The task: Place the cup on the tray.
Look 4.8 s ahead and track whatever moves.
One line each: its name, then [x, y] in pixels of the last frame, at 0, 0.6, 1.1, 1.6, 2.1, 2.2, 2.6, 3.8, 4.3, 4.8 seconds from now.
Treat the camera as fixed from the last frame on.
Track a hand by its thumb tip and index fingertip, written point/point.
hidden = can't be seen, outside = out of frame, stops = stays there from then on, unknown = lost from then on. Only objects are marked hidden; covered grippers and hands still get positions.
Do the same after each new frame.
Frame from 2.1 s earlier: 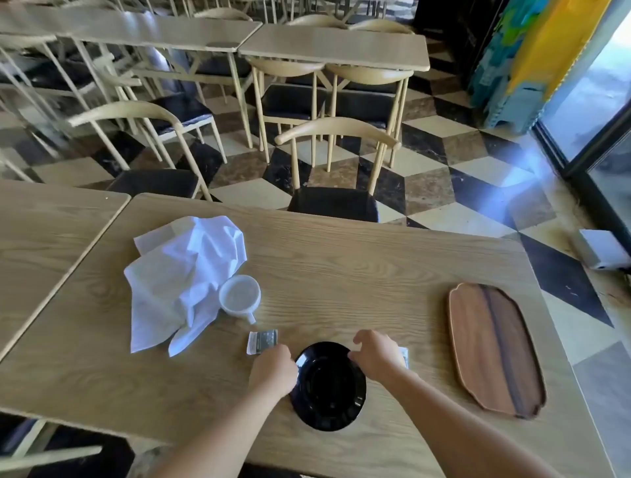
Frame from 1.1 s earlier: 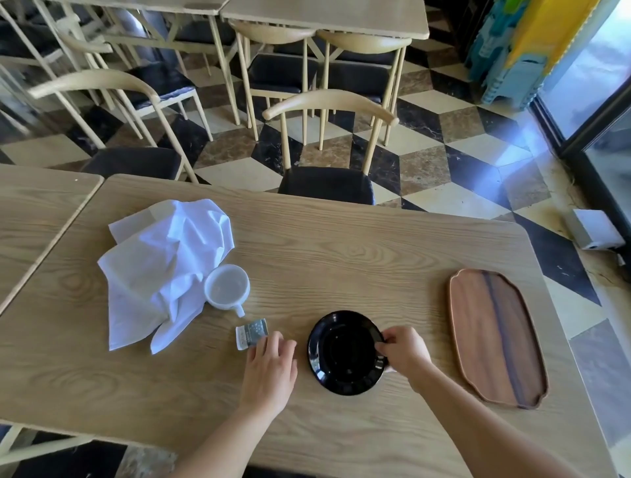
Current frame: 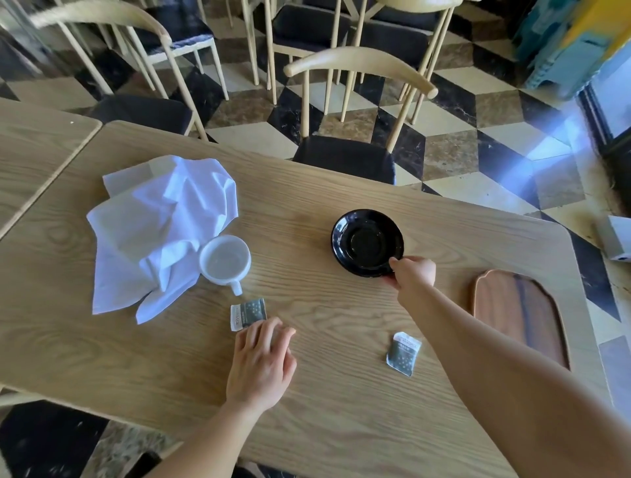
black saucer: [367, 242] [370, 238] [395, 244] [412, 255] stops
white cup: [225, 260] [225, 260] [225, 260] [225, 260] [225, 260] [225, 260] [225, 260] [296, 241] [407, 235] [419, 247]
right hand: [393, 262]/[394, 262] [394, 257]/[395, 258] [416, 264]/[417, 264] [436, 274]/[439, 271] [436, 262]/[447, 251] [418, 257]/[422, 243] [265, 279]/[273, 279] [313, 263]/[318, 276] [415, 258]/[411, 272] [426, 268]/[422, 287]

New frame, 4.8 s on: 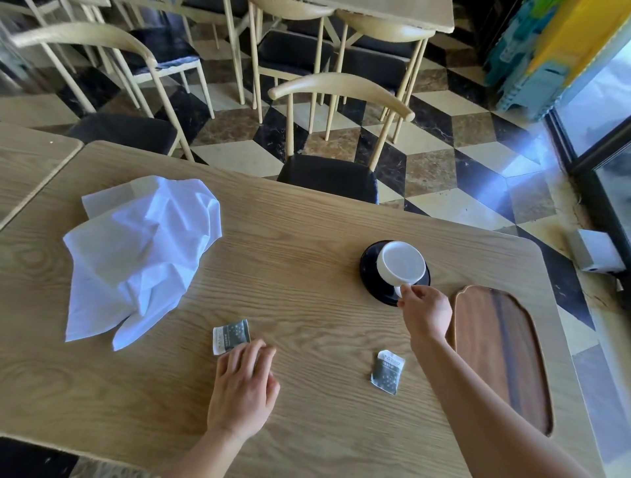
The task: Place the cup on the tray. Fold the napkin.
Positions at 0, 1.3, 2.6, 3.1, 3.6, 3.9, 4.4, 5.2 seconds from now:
white cloth napkin: [141, 255] [141, 255] [141, 255] [144, 231] [165, 235] [217, 248] [240, 276] [234, 280]
left hand: [269, 378]/[270, 356] [268, 377]/[270, 355] [143, 303]/[119, 277] [103, 255]/[106, 242] [65, 231]/[71, 219] [187, 279]/[187, 276] [202, 311]/[198, 292] [200, 294]/[181, 268]
right hand: [407, 285]/[404, 305] [401, 289]/[394, 303] [207, 294]/[212, 285] [174, 268]/[181, 267] [235, 231]/[240, 218] [317, 243]/[313, 237] [326, 278]/[331, 265] [292, 224]/[287, 225]

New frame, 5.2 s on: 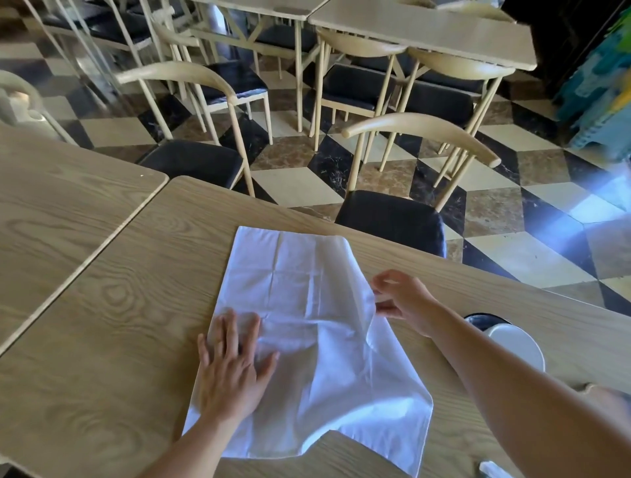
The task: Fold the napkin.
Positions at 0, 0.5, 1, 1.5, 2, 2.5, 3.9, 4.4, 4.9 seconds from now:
white cloth napkin: [308, 340] [317, 332] [315, 333] [312, 340] [312, 340] [311, 345] [315, 352] [317, 377] [314, 356]
left hand: [274, 356]/[254, 321] [275, 356]/[254, 321] [270, 361]/[248, 322] [270, 377]/[250, 348] [255, 421]/[225, 381] [215, 438]/[180, 432] [169, 437]/[181, 429] [167, 428]/[160, 439] [181, 346]/[177, 340]
right hand: [377, 286]/[372, 286] [420, 279]/[409, 264] [381, 321]/[386, 292] [373, 383]/[375, 341] [404, 443]/[412, 400] [430, 456]/[437, 436] [443, 437]/[445, 435] [469, 419]/[477, 436] [447, 345]/[457, 363]

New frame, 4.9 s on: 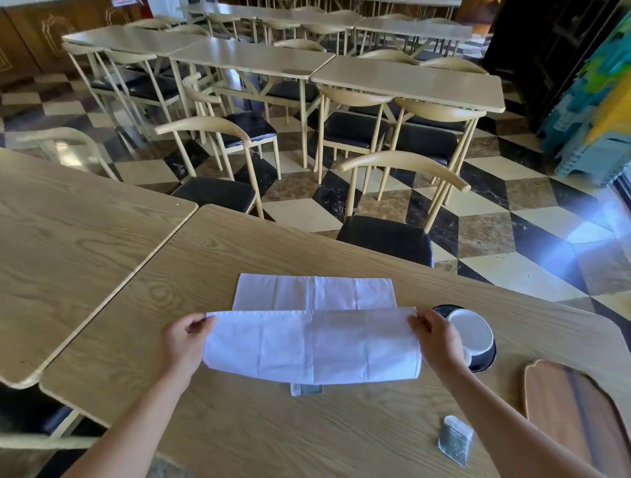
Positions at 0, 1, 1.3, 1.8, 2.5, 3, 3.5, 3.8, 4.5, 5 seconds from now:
white cloth napkin: [312, 332] [315, 323] [316, 324] [314, 318] [314, 318] [314, 318] [315, 316] [315, 314] [341, 310] [352, 310]
left hand: [214, 319]/[212, 315] [242, 278]/[238, 279] [241, 281]/[234, 274] [288, 334]/[277, 306] [279, 333]/[270, 307] [249, 342]/[223, 338] [239, 339]/[231, 345] [239, 327]/[236, 332] [326, 320]/[325, 325] [384, 337]/[390, 334]
right hand: [412, 320]/[417, 331] [392, 279]/[393, 285] [392, 282]/[398, 279] [297, 330]/[303, 307] [360, 333]/[372, 309] [358, 331]/[373, 309] [358, 331]/[372, 307] [357, 330]/[370, 305] [326, 278]/[330, 276] [383, 289]/[382, 279]

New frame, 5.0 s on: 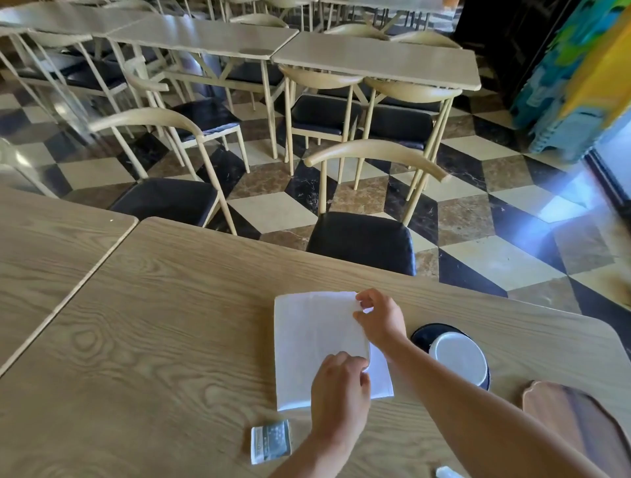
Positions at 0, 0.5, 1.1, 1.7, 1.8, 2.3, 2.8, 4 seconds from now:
white cloth napkin: [323, 343] [331, 344] [332, 346] [332, 346] [332, 346] [334, 349] [334, 350] [323, 375]
left hand: [360, 384]/[367, 381] [382, 404]/[385, 398] [323, 381]/[317, 348] [307, 376]/[287, 337] [298, 397]/[279, 356] [285, 383]/[285, 383] [285, 384]/[281, 363] [268, 380]/[268, 387]
right hand: [358, 314]/[356, 301] [378, 322]/[368, 304] [376, 350]/[364, 327] [375, 392]/[374, 358] [379, 392]/[379, 361] [383, 392]/[391, 385] [382, 394]/[384, 382] [379, 381]/[390, 398]

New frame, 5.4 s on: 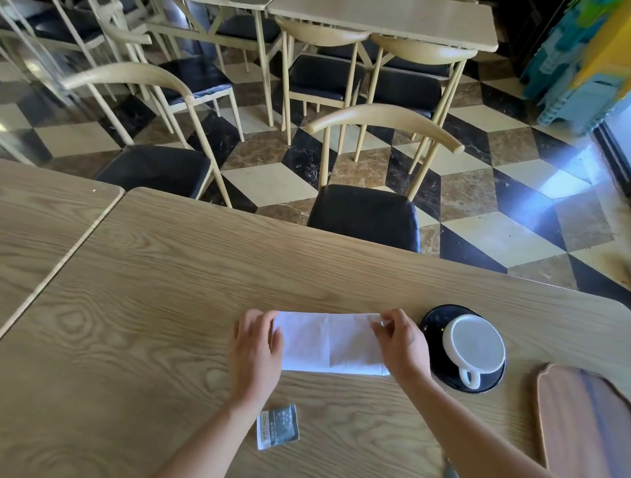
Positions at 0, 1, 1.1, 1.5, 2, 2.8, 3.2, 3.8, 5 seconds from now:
white cloth napkin: [328, 343] [329, 344] [329, 344] [329, 344] [329, 344] [328, 347] [335, 340] [355, 330] [360, 342]
left hand: [276, 328]/[274, 315] [319, 359]/[310, 321] [318, 359]/[310, 321] [317, 360]/[310, 322] [300, 360]/[285, 321] [286, 356]/[278, 360] [314, 353]/[309, 352] [363, 364]/[363, 357] [391, 413]/[379, 359]
right hand: [376, 324]/[383, 324] [329, 352]/[348, 317] [333, 354]/[355, 320] [342, 353]/[369, 319] [343, 354]/[368, 317] [348, 354]/[378, 313] [339, 362]/[332, 329] [360, 326]/[369, 351] [390, 353]/[381, 317]

